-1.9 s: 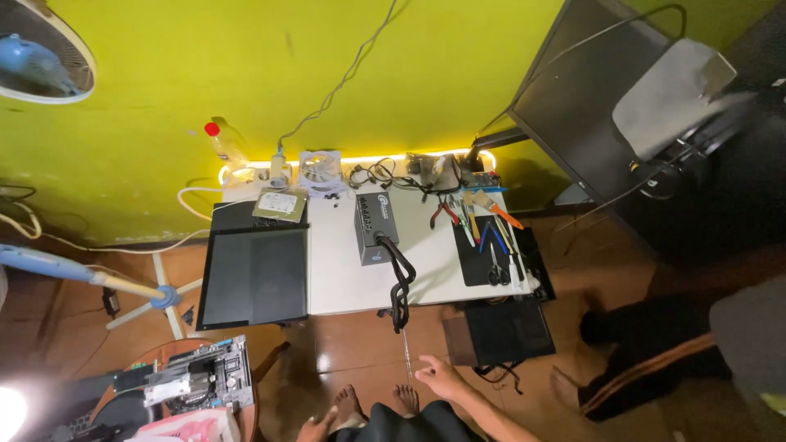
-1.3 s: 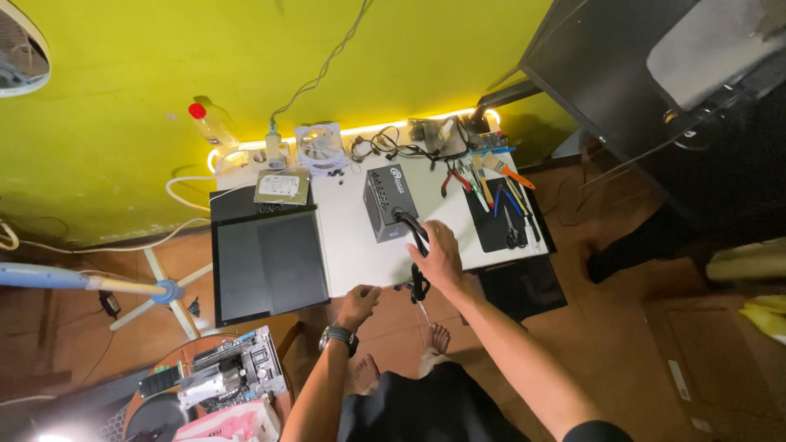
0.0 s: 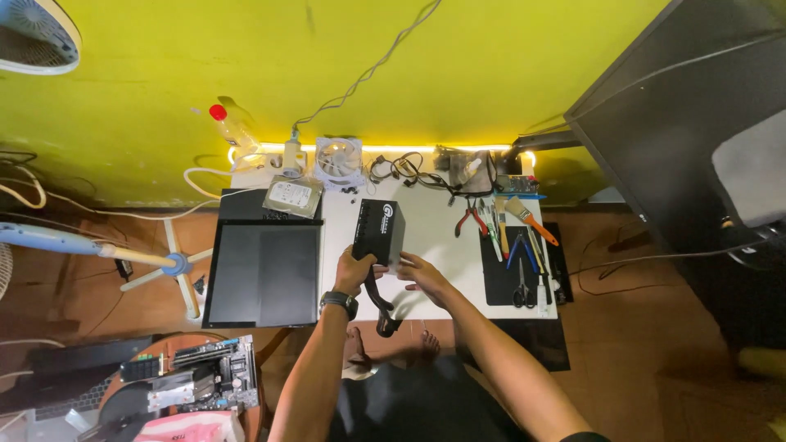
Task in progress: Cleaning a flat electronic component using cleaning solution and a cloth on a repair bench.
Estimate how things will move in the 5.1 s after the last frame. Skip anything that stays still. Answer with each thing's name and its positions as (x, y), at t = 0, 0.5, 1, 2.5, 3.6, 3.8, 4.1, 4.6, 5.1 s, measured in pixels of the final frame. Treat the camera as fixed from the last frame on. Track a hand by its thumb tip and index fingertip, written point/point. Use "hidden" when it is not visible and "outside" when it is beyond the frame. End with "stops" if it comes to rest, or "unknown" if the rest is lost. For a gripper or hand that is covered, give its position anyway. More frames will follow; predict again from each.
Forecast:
black power supply with cables: (378, 231) (370, 252) (386, 247) (416, 276) (513, 317) (544, 364) (566, 397) (545, 372) (527, 341)
left hand: (376, 259)/(369, 252) (350, 281)/(351, 283) (365, 296)/(363, 281) (391, 288)/(383, 287) (516, 340)/(500, 334) (556, 389)/(543, 372) (567, 409)/(543, 382) (536, 365)/(511, 348) (519, 345)/(500, 326)
right hand: (396, 268)/(401, 253) (390, 253)/(380, 283) (395, 259)/(405, 268) (429, 286)/(443, 279) (548, 340)/(544, 340) (582, 382)/(569, 379) (601, 416)/(587, 414) (569, 387)/(559, 391) (548, 357)/(541, 364)

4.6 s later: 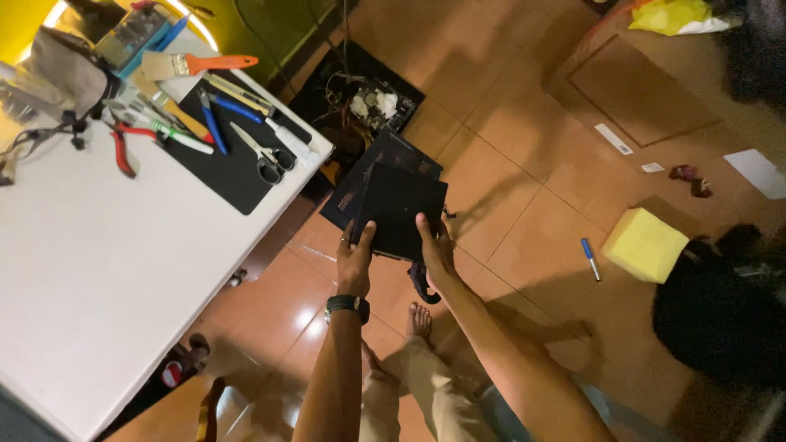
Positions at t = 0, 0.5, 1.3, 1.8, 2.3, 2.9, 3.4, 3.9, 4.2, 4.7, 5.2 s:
black power supply with cables: (400, 211) (374, 194) (373, 190) (376, 192) (358, 211) stops
black-framed mesh filter: (0, 438) (0, 438) (0, 438) (0, 438) (0, 438) (0, 438) (0, 438) (0, 438) (0, 438) (0, 438) (36, 406)
left hand: (373, 221)/(353, 222) (367, 208)/(341, 208) (360, 204)/(342, 194) (352, 194)/(340, 179) (334, 272)/(332, 266) (137, 386)/(149, 389) outside outside outside (107, 425)/outside (102, 440)/outside
right hand: (414, 209)/(428, 215) (389, 195)/(405, 201) (384, 198)/(405, 208) (377, 212)/(407, 207) (360, 249)/(386, 246) (164, 335)/(177, 323) (146, 385)/(161, 372) (38, 394)/(66, 370) (29, 404)/(61, 379) (91, 337)/(115, 317) (131, 335)/(150, 314)

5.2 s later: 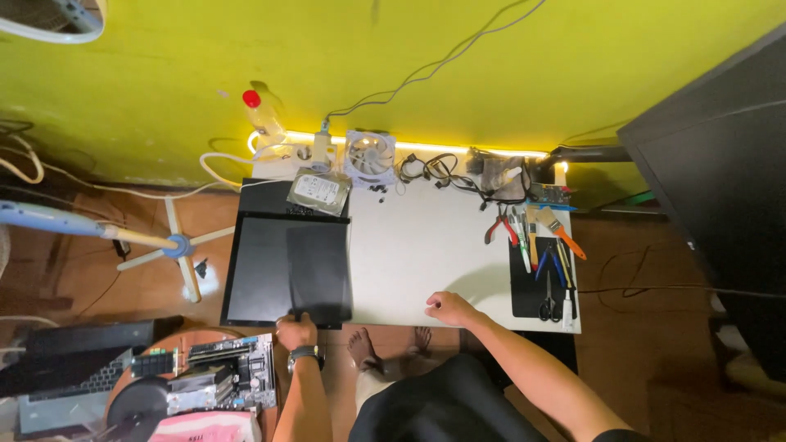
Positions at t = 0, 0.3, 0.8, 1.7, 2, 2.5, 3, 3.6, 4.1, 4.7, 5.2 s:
black-framed mesh filter: (318, 270) (346, 259) (398, 234) (444, 233) (422, 221) (402, 209) (445, 215) (441, 248) (424, 233) (402, 272) (443, 260)
small clear spray bottle: (507, 177) (507, 177) (507, 177) (507, 177) (507, 177) (486, 180) (526, 237) (497, 271) (478, 288) (453, 327) (456, 312)
left hand: (305, 312)/(295, 317) (331, 297)/(319, 290) (375, 254)/(371, 243) (425, 216)/(429, 212) (402, 200)/(408, 199) (388, 202)/(389, 195) (426, 213)/(430, 205) (439, 256)/(431, 231) (397, 238)/(401, 226) (371, 293)/(368, 285) (418, 272)/(427, 258)
right hand: (425, 311)/(427, 303) (400, 277)/(406, 287) (433, 236)/(433, 228) (493, 206)/(506, 196) (501, 180)/(514, 170) (499, 181)/(499, 175) (541, 212)/(535, 207) (488, 260)/(487, 248) (499, 263)/(472, 263) (462, 295)/(439, 314) (457, 282)/(441, 309)

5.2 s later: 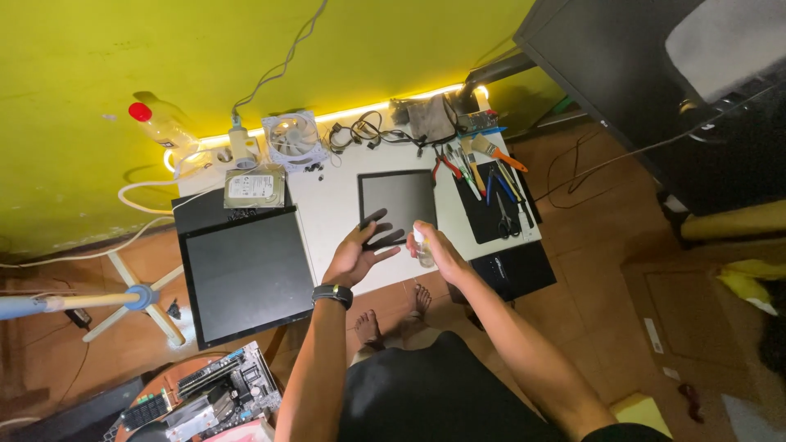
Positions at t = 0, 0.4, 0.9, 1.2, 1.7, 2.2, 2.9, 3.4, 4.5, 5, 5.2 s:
black-framed mesh filter: (397, 206) (371, 195) (378, 177) (385, 164) (394, 153) (396, 138) (396, 115) (393, 111) (375, 228) (382, 240) (375, 224)
small clear spray bottle: (422, 248) (447, 231) (455, 211) (459, 207) (465, 190) (459, 202) (456, 237) (478, 228) (441, 249) (444, 250) (450, 239)
left hand: (376, 224)/(381, 210) (354, 196)/(352, 184) (336, 160)/(336, 147) (346, 141)/(349, 124) (358, 125)/(364, 109) (363, 112)/(369, 98) (354, 97)/(360, 81) (344, 96)/(344, 80) (347, 228)/(341, 215) (348, 236)/(330, 219) (343, 233)/(326, 222)
right hand: (415, 220)/(409, 252) (448, 200)/(435, 230) (454, 176)/(440, 203) (460, 173)/(446, 198) (472, 152)/(452, 178) (458, 175)/(443, 196) (447, 215)/(441, 239) (475, 199)/(463, 227) (434, 259)/(436, 240) (437, 254)/(440, 237) (442, 244)/(446, 230)

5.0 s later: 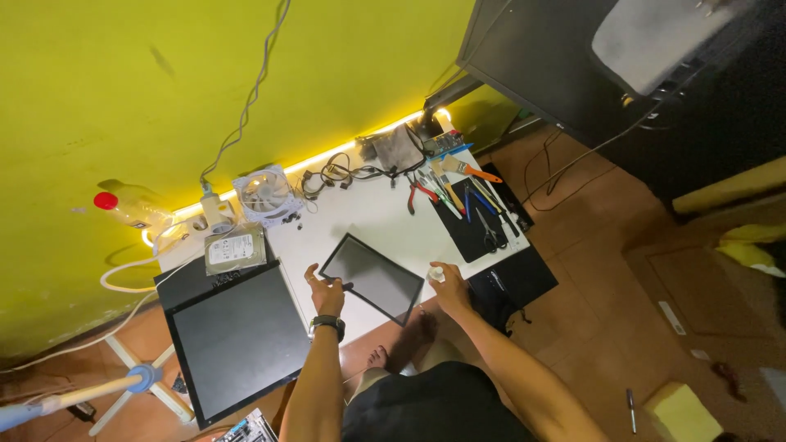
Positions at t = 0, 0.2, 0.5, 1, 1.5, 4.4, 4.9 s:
black-framed mesh filter: (372, 277) (362, 263) (359, 246) (359, 235) (359, 242) stops
small clear spray bottle: (437, 275) (441, 262) (425, 239) (412, 214) stops
left hand: (337, 281)/(317, 267) (331, 279)/(313, 271) (353, 280)/(337, 277) (348, 275)/(333, 264) (356, 292)/(352, 283) unknown
right hand: (430, 281)/(430, 263) (433, 270)/(435, 254) (416, 245)/(421, 230) (406, 223)/(412, 206) (434, 259)/(434, 255) unknown

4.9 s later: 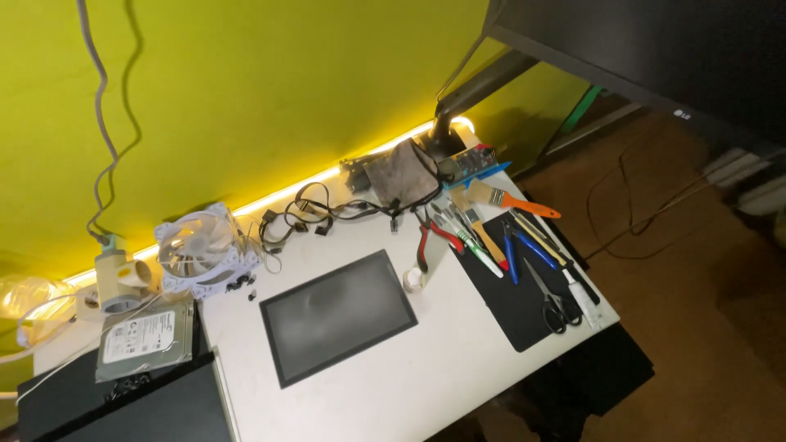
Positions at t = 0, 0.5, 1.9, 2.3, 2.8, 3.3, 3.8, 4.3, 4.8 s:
black-framed mesh filter: (338, 317) (338, 317) (338, 317) (338, 317) (338, 317) (338, 317) (338, 317) (342, 316) (347, 338)
small clear spray bottle: (415, 279) (415, 279) (408, 237) (409, 245) stops
gray cloth with black trim: (402, 176) (402, 176) (402, 176) (402, 176) (402, 151) (441, 156) (457, 277) (416, 314) (377, 349)

